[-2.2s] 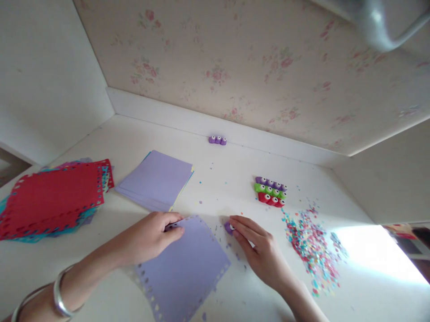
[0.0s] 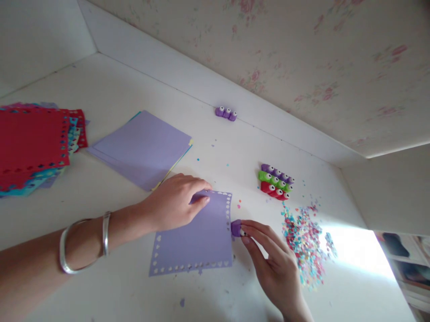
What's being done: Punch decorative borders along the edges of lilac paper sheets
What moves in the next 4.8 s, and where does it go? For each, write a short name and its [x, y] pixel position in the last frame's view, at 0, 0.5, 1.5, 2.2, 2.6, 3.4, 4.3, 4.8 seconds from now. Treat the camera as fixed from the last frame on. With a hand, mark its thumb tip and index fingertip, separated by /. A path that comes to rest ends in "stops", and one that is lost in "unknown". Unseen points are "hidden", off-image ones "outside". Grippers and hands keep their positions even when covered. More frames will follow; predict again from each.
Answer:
lilac paper sheet with punched border: [193, 233] [192, 232] [191, 245] [194, 240] stops
small purple craft punch: [236, 229] [231, 232] [227, 236] [230, 235] stops
right hand: [248, 240]/[240, 232] [243, 245]/[233, 235] [238, 242]/[233, 239] [236, 236]/[260, 256] [232, 235]/[260, 253] [232, 235]/[264, 245] [231, 235]/[261, 246] [230, 237]/[257, 253]

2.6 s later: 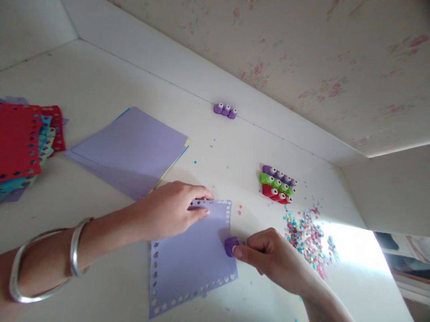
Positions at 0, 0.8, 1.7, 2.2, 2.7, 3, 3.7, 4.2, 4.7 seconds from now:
lilac paper sheet with punched border: [192, 254] [191, 253] [191, 254] [192, 254] [192, 257] [190, 253] [190, 252] [189, 246] [191, 244]
small purple craft punch: [232, 246] [231, 248] [230, 247] [234, 249] [234, 259] [236, 258] [318, 178] [303, 164] [302, 175]
left hand: [208, 209]/[214, 202] [207, 208]/[214, 200] [207, 210]/[213, 201] [208, 209]/[213, 199] [207, 211]/[212, 200] [205, 207]/[210, 197] [205, 204]/[209, 196] [204, 201]/[209, 193] [204, 200]/[210, 192]
right hand: [234, 248]/[265, 267] [234, 248]/[270, 260] [232, 248]/[267, 261] [233, 251]/[263, 270] [235, 250]/[261, 277] [242, 252]/[245, 249] [303, 182]/[295, 172] [302, 164]/[291, 162] [306, 173]/[291, 162]

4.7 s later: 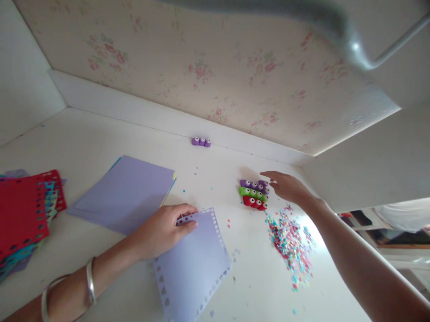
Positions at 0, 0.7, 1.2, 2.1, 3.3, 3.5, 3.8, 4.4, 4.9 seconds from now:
lilac paper sheet with punched border: [192, 263] [198, 257] [196, 264] [202, 257] [199, 258] [199, 258] [198, 257] stops
small purple craft punch: [208, 143] [208, 146] [221, 169] [235, 217] [235, 226] [234, 229] [232, 231] [229, 237] [229, 237]
left hand: [197, 222]/[200, 214] [195, 218]/[193, 222] [198, 219]/[196, 222] [199, 213]/[196, 219] [199, 214]/[194, 220] [199, 213]/[195, 218] [198, 213]/[195, 217] [199, 214]/[196, 220] [199, 216]/[195, 222]
right hand: [272, 180]/[260, 174] [212, 150]/[204, 142] [224, 171]/[217, 167] [243, 214]/[233, 207] [239, 228]/[232, 216] [235, 235]/[229, 220] [233, 242]/[228, 225] [229, 247]/[221, 230] [228, 244]/[223, 238]

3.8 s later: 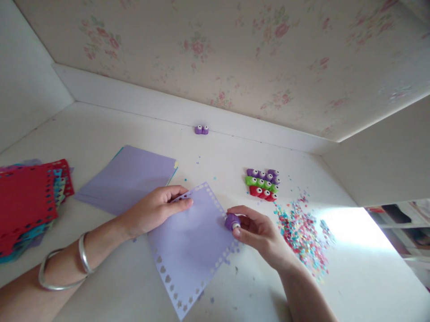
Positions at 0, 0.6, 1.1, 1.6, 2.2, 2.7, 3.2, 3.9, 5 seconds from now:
right hand: [233, 232]/[228, 215] [228, 238]/[221, 220] [226, 234]/[223, 229] [226, 237]/[226, 236] [225, 238]/[225, 237] [226, 237]/[224, 234] [226, 239]/[224, 235] [226, 240]/[226, 239] [228, 233]/[231, 237]

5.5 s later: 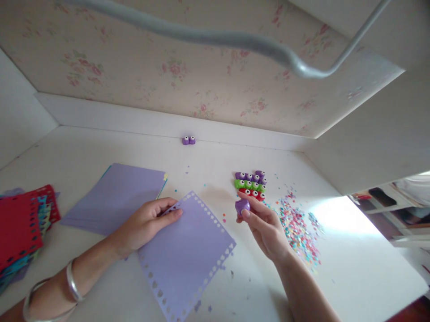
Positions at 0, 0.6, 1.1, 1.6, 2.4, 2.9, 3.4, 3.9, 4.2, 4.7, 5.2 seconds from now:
lilac paper sheet with punched border: [185, 252] [183, 256] [182, 255] [182, 252] [179, 257] [191, 263] [185, 262] [179, 264] [178, 265] [178, 265] [174, 267]
small purple craft punch: [243, 207] [256, 162] [252, 170] hidden hidden [251, 174] stops
small purple craft punch: [192, 140] [192, 140] [192, 140] [192, 140] [198, 150] [235, 224] [240, 237] [234, 244] [231, 250] [229, 253] [225, 259]
left hand: [184, 212]/[180, 219] [183, 212]/[183, 218] [181, 211]/[183, 218] [182, 211]/[181, 218] [182, 215]/[183, 219] [190, 225]/[195, 221] [187, 219]/[192, 215] [187, 216]/[188, 218] [188, 217]/[190, 215] [188, 219]/[191, 217] [189, 220]/[192, 221]
right hand: [243, 211]/[239, 195] [257, 162]/[256, 160] [253, 170]/[251, 170] [217, 155]/[214, 151] [198, 152]/[200, 149] [237, 230]/[233, 217] [248, 239]/[242, 230] [240, 252]/[234, 235] [234, 261]/[228, 241] [232, 266]/[226, 244] [226, 274]/[219, 249]

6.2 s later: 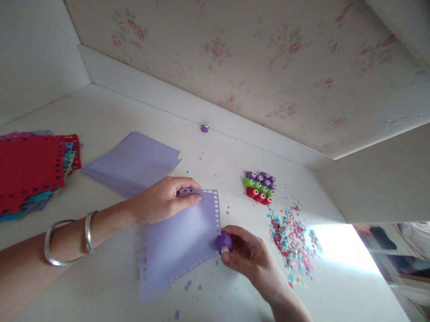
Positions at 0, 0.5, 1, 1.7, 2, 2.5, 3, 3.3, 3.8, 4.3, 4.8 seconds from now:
small purple craft punch: [224, 243] [229, 242] [228, 246] [224, 246] [224, 246] [223, 244] [223, 246] [222, 247] [223, 246] [228, 245] [246, 239]
right hand: [223, 256]/[221, 233] [226, 253]/[223, 233] [224, 261]/[221, 240] [217, 261]/[215, 243] [216, 259]/[214, 246] [215, 259]/[214, 246] [215, 258]/[214, 249] [215, 259]/[214, 251] [215, 256]/[214, 252] [224, 261]/[220, 241] [251, 249]/[244, 227]

